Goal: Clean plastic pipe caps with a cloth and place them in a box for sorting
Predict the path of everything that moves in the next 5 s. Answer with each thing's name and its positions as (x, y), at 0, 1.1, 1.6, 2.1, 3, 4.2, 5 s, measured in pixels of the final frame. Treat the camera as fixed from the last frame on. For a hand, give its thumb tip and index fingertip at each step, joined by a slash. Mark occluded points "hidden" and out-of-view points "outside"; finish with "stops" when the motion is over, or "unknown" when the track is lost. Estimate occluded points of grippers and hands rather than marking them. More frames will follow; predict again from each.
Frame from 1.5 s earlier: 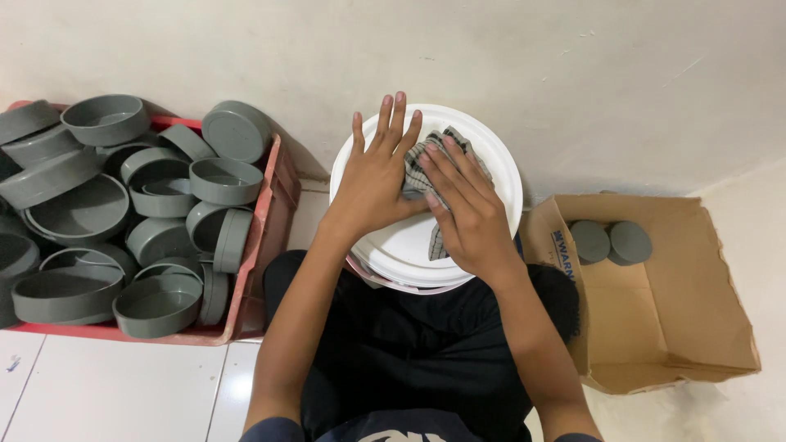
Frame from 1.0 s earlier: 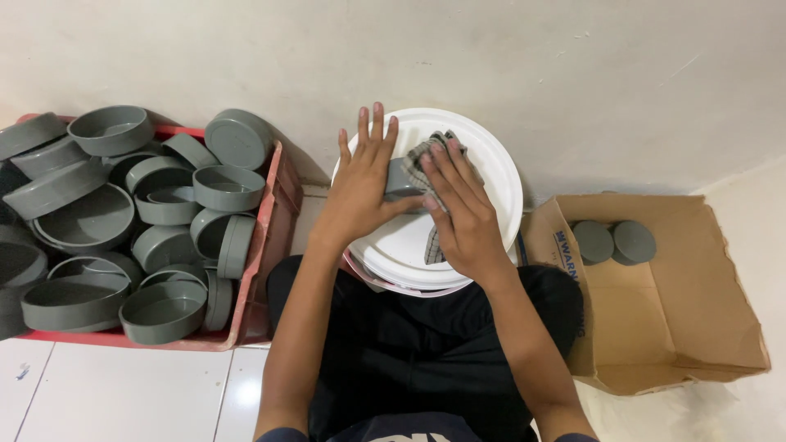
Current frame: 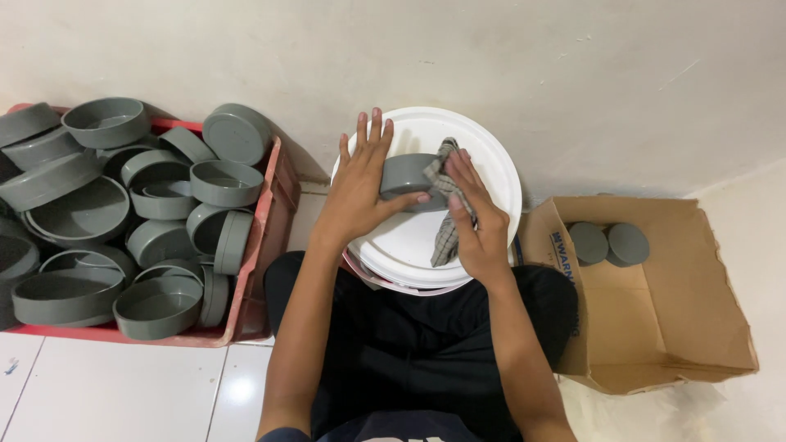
gray checkered cloth: (445, 196) (442, 170) (453, 197) (453, 198) (465, 201) stops
left hand: (427, 204)/(391, 120) (427, 201)/(409, 111) (425, 197)/(394, 113) (429, 198)/(401, 115) (434, 201)/(407, 118) (431, 201)/(404, 123) (431, 206)/(401, 126)
right hand: (451, 195)/(445, 164) (422, 190)/(415, 156) (461, 192)/(459, 161) (463, 195)/(459, 163) (472, 199)/(467, 165) (479, 194)/(468, 166) (470, 200)/(463, 169)

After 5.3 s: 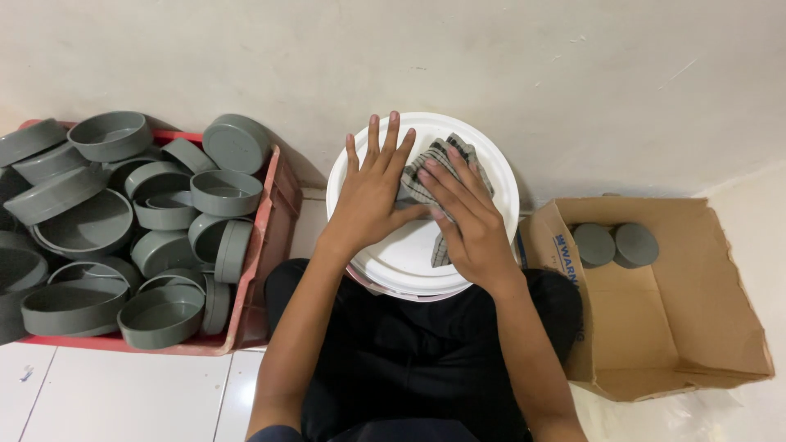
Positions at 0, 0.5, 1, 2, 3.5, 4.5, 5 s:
gray checkered cloth: (443, 182) (447, 194) (453, 207) (442, 179) (451, 208) (442, 202) (437, 190)
left hand: (432, 214)/(416, 131) (433, 227)/(382, 127) (424, 210)/(393, 126) (430, 212)/(419, 122) (423, 212)/(401, 129) (420, 213)/(395, 129) (432, 211)/(416, 126)
right hand: (431, 205)/(418, 174) (443, 199)/(429, 172) (461, 202)/(452, 171) (423, 204)/(406, 178) (461, 205)/(450, 175) (443, 203)/(430, 175) (435, 204)/(420, 177)

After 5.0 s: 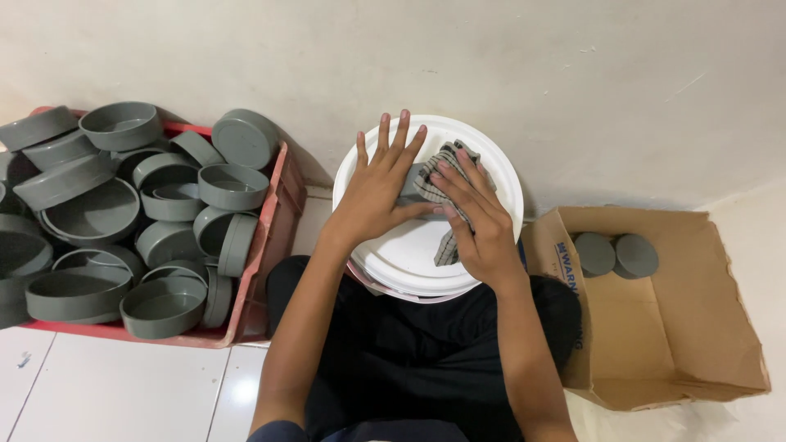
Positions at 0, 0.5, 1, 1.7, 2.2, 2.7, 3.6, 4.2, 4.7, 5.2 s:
gray plastic pipe cap: (420, 193) (423, 194) (420, 189) (416, 189) (423, 189) (413, 205) (418, 213) (420, 213) (420, 214) (427, 215)
gray checkered cloth: (447, 190) (447, 188) (488, 208) (464, 203) (470, 197) (472, 187) (430, 197) (437, 192) (431, 192) (429, 202)
left hand: (439, 212)/(427, 128) (430, 212)/(430, 125) (422, 210)/(399, 131) (419, 210)/(390, 124) (398, 243)/(419, 139) (400, 258)/(396, 164) (415, 263)/(413, 160) (419, 260)/(412, 162) (420, 261)/(411, 163) (416, 257)/(418, 163)
right hand: (444, 204)/(430, 177) (435, 207)/(423, 178) (503, 196)/(494, 167) (443, 224)/(435, 166) (445, 213)/(443, 162) (455, 227)/(457, 170) (421, 227)/(402, 204) (424, 208)/(416, 171) (414, 211)/(409, 174) (419, 252)/(412, 215)

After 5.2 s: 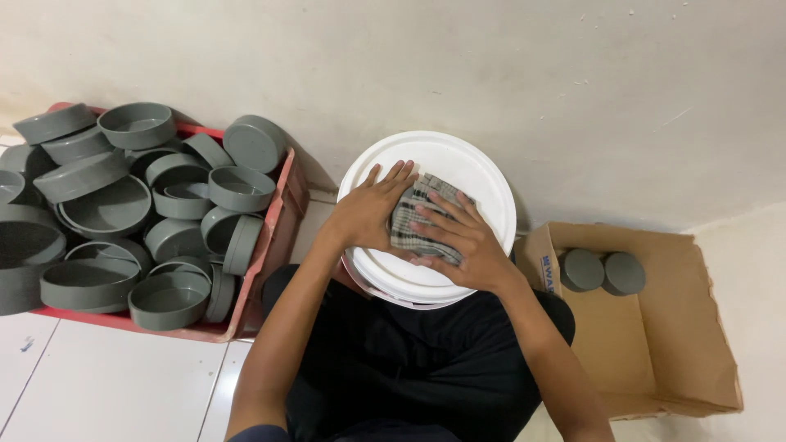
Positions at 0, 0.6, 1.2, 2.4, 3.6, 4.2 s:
gray checkered cloth: (427, 219) (427, 210) (429, 203) (434, 216) (429, 220) (438, 202)
left hand: (412, 268)/(419, 179) (414, 267)/(417, 177) (414, 267)/(417, 173) (409, 260)/(419, 170) (402, 237)/(418, 171) (416, 268)/(417, 175)
right hand: (416, 263)/(410, 229) (416, 242)/(406, 217) (418, 226)/(416, 192) (409, 253)/(396, 230) (414, 258)/(397, 232) (415, 231)/(411, 197)

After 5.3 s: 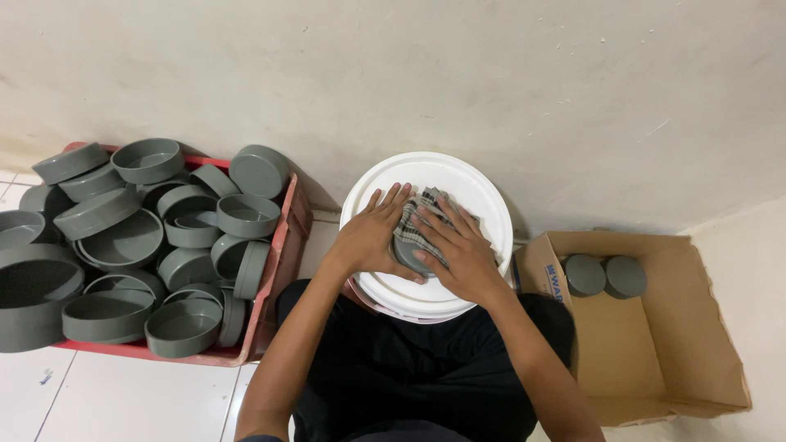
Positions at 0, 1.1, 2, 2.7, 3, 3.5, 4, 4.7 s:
gray plastic pipe cap: (425, 243) (424, 242) (424, 238) (425, 221) (422, 236) (422, 236) (424, 243) (414, 236)
gray checkered cloth: (432, 225) (435, 227) (463, 200) (463, 200) (463, 200) (463, 200) (463, 200) (450, 200)
left hand: (419, 286)/(415, 195) (417, 286)/(415, 195) (417, 288)/(406, 188) (393, 248)/(423, 194) (417, 268)/(424, 223) (423, 234)/(385, 204) (424, 245)/(386, 236) (420, 289)/(404, 193)
right hand: (416, 252)/(411, 220) (421, 258)/(410, 234) (432, 264)/(437, 192) (431, 249)/(445, 190) (454, 253)/(443, 227) (443, 227)/(470, 208) (451, 234)/(450, 240) (454, 239)/(445, 206)

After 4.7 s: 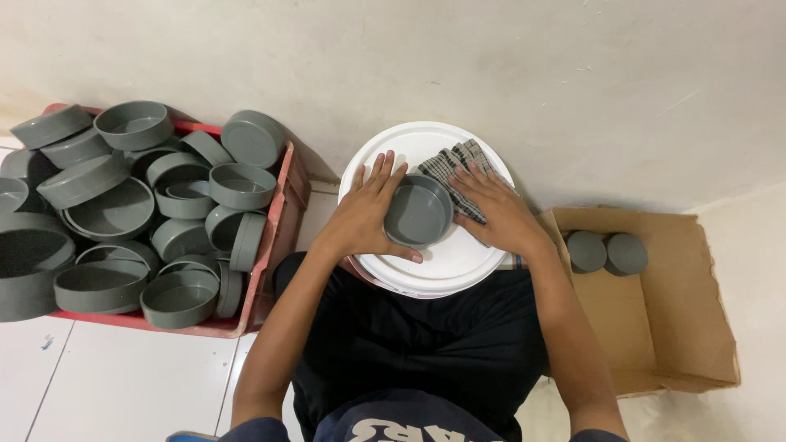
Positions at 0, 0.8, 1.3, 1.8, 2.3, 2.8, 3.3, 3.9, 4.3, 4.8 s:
gray checkered cloth: (459, 176) (437, 213) (426, 220) (434, 223) (435, 220) (430, 220) (431, 231) (435, 233) (496, 188) (469, 165)
left hand: (423, 267)/(408, 165) (424, 261)/(423, 169) (421, 256)/(420, 171) (423, 258)/(419, 169) (424, 260)/(421, 173) (416, 259)/(420, 171) (420, 258)/(421, 172) (425, 261)/(422, 172) (430, 261)/(421, 170) (433, 267)/(420, 156)
right hand: (459, 214)/(451, 179) (415, 262)/(415, 232) (415, 261)/(419, 238) (417, 256)/(432, 231) (408, 246)/(427, 206) (394, 260)/(404, 220) (412, 258)/(424, 239) (428, 252)/(432, 239) (515, 183)/(500, 168) (469, 218)/(459, 161)

